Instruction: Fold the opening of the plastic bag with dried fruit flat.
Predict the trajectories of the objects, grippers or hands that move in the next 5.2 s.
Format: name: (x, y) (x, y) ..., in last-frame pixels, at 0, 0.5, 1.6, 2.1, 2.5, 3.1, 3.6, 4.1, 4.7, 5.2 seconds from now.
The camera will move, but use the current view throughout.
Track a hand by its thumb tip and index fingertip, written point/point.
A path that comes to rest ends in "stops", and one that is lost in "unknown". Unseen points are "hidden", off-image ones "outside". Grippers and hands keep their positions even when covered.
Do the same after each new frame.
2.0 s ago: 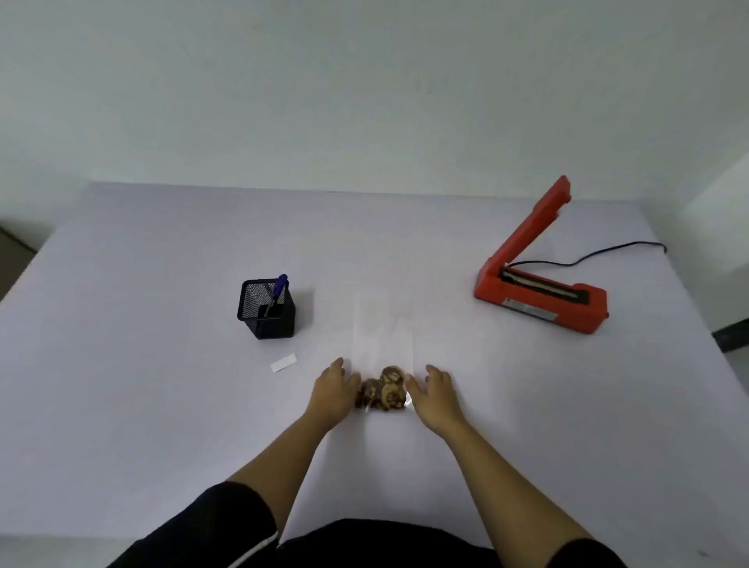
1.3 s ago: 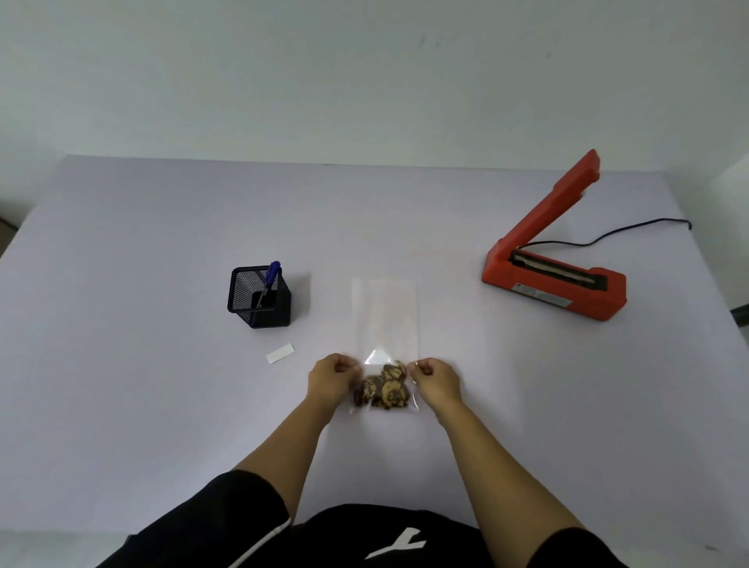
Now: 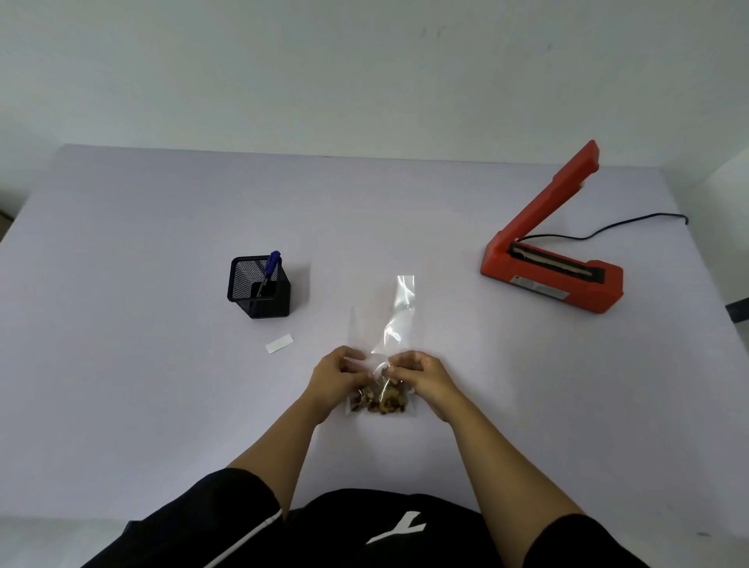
clear plastic bag of dried fruit: (382, 351) (381, 356) (381, 364) (388, 374) (387, 377) (380, 375) stops
left hand: (371, 381)/(367, 365) (374, 378)/(375, 377) (367, 387)/(369, 380) (375, 396)/(375, 390) (369, 395)/(373, 391) (352, 392)/(363, 383) (354, 388)/(363, 378) (355, 386)/(354, 377) (354, 375)/(359, 375) (356, 378)/(365, 358)
right hand: (386, 371)/(389, 362) (389, 373)/(393, 370) (394, 376)/(391, 367) (393, 389)/(397, 385) (395, 388)/(398, 382) (396, 389)/(395, 380) (391, 383)/(391, 378) (390, 374)/(388, 375) (399, 371)/(393, 371) (389, 369)/(382, 362)

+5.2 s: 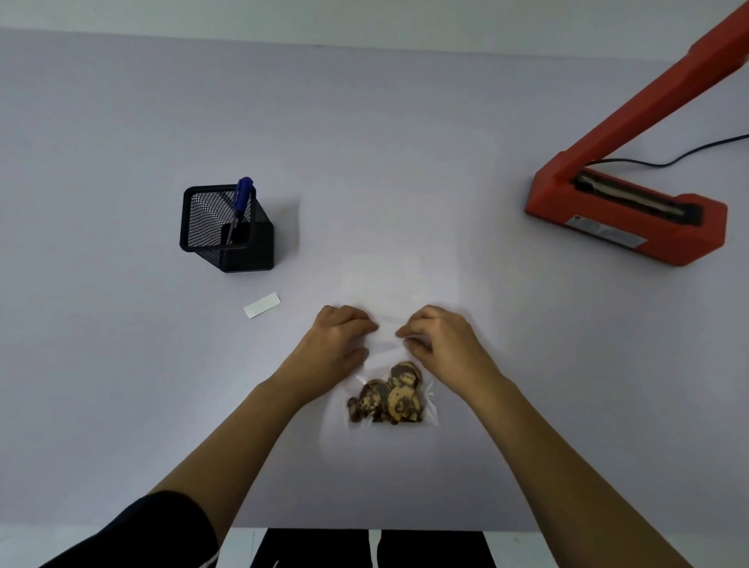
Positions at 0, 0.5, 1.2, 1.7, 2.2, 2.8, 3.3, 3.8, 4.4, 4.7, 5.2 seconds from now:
left hand: (363, 349)/(374, 324) (373, 348)/(373, 270) (370, 346)/(371, 292) (367, 343)/(365, 263) (362, 345)/(374, 319) (367, 344)/(372, 253) (362, 347)/(371, 335) (367, 346)/(376, 266) (367, 346)/(362, 272) (365, 347)/(356, 298) (366, 337)/(355, 291)
right hand: (406, 339)/(396, 329) (401, 339)/(409, 269) (402, 336)/(399, 298) (402, 335)/(416, 257) (404, 337)/(394, 319) (400, 336)/(402, 256) (404, 338)/(397, 327) (399, 336)/(399, 262) (404, 337)/(419, 282) (410, 337)/(412, 294) (412, 325)/(422, 291)

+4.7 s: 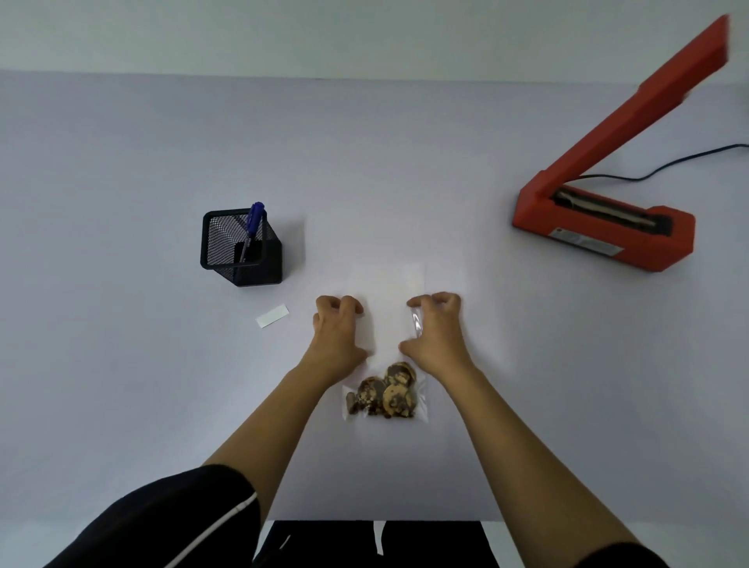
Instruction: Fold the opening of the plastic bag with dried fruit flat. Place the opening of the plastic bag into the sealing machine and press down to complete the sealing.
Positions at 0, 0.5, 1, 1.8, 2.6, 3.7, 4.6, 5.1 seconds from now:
clear plastic bag of dried fruit: (385, 344) (391, 357) (391, 357) (391, 357) (391, 357) (560, 330) (560, 314) (560, 316)
red heat sealing machine: (603, 226) (603, 226) (603, 226) (594, 262) stops
left hand: (367, 352)/(358, 307) (368, 343)/(357, 301) (517, 250)/(493, 210) (538, 268)/(535, 215) (371, 304)/(338, 287) (548, 297)/(556, 312) (552, 272)/(552, 290) (553, 275)/(549, 293)
right hand: (408, 343)/(409, 303) (409, 331)/(418, 300) (623, 267)/(680, 248) (625, 319)/(679, 285) (410, 307)/(432, 282) (626, 314)/(624, 311) (626, 301)/(624, 301) (633, 299)/(628, 303)

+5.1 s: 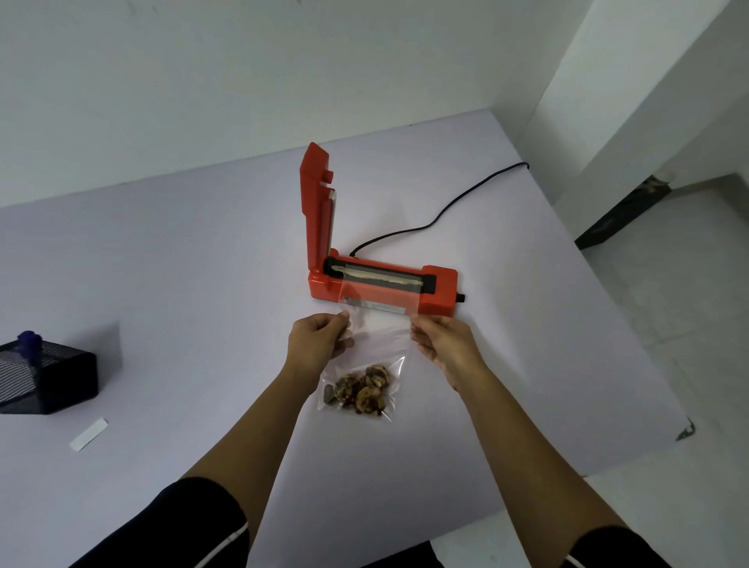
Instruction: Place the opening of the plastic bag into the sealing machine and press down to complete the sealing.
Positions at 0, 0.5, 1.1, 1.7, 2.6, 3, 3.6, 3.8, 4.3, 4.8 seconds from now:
left hand: (345, 313)/(349, 329) (343, 315)/(348, 330) (346, 315)/(351, 328) (346, 316)/(349, 328) (365, 346)/(364, 353) stops
right hand: (414, 314)/(413, 319) (376, 170)/(375, 133) (373, 202)/(364, 195) (432, 269)/(428, 238) (427, 277)/(431, 242) stops

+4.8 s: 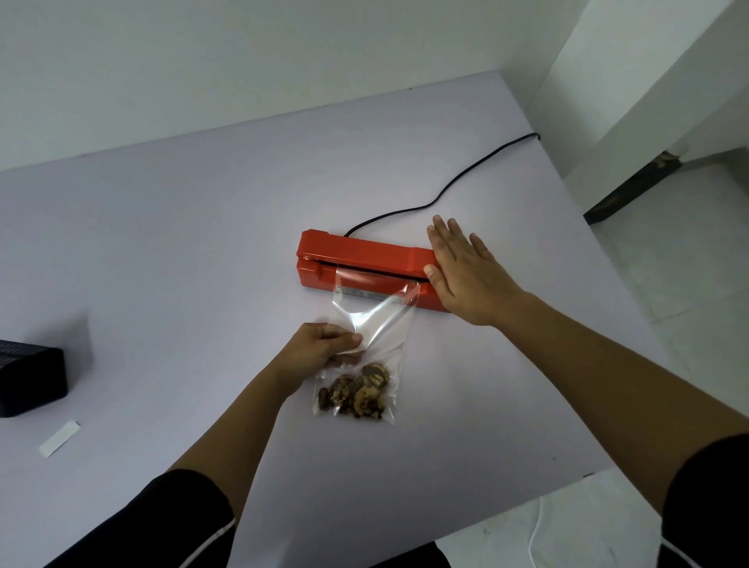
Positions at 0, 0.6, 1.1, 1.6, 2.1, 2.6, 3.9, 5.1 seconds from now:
clear plastic bag of dried fruit: (367, 342) (367, 342) (366, 341) (369, 334) (383, 330) (387, 334) (379, 337) (391, 306)
left hand: (362, 339)/(363, 348) (360, 340)/(362, 345) (358, 338)/(361, 342) (338, 269)/(339, 281) (341, 272)/(345, 280) (349, 273)/(347, 279) (354, 276)/(356, 285) (338, 266)/(341, 281)
right hand: (428, 265)/(433, 224) (405, 236)/(424, 156) (385, 190)/(383, 139) (419, 305)/(450, 239) (419, 304)/(450, 237) (419, 302)/(451, 236) (426, 305)/(445, 255) (424, 304)/(445, 254)

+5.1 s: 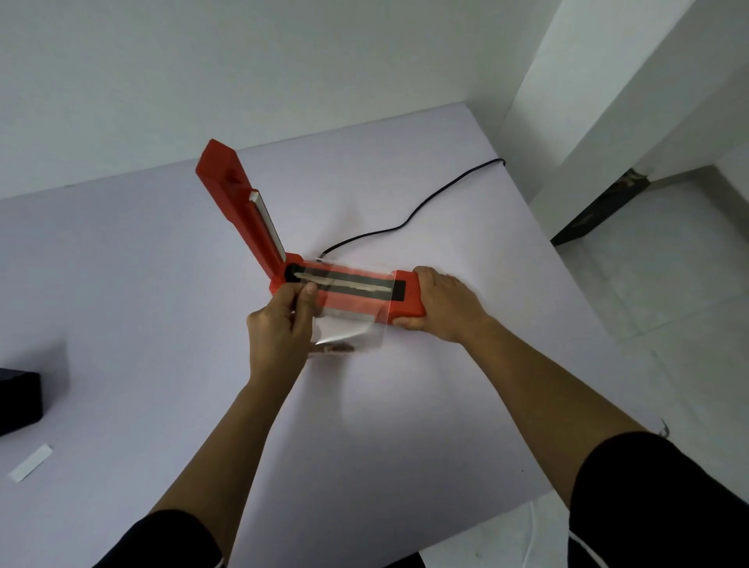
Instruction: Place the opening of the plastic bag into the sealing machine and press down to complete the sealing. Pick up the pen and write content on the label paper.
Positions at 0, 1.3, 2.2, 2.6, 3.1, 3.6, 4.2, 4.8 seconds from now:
clear plastic bag of dried fruit: (343, 324) (199, 437) (107, 482) stops
red heat sealing machine: (346, 293) (363, 289) stops
blue marker pen: outside outside outside outside outside outside outside (40, 443)
left hand: (303, 287)/(308, 301) (177, 378)/(166, 396) outside outside outside outside outside outside
right hand: (393, 322)/(413, 273) (245, 462)/(256, 466) outside outside outside outside outside outside

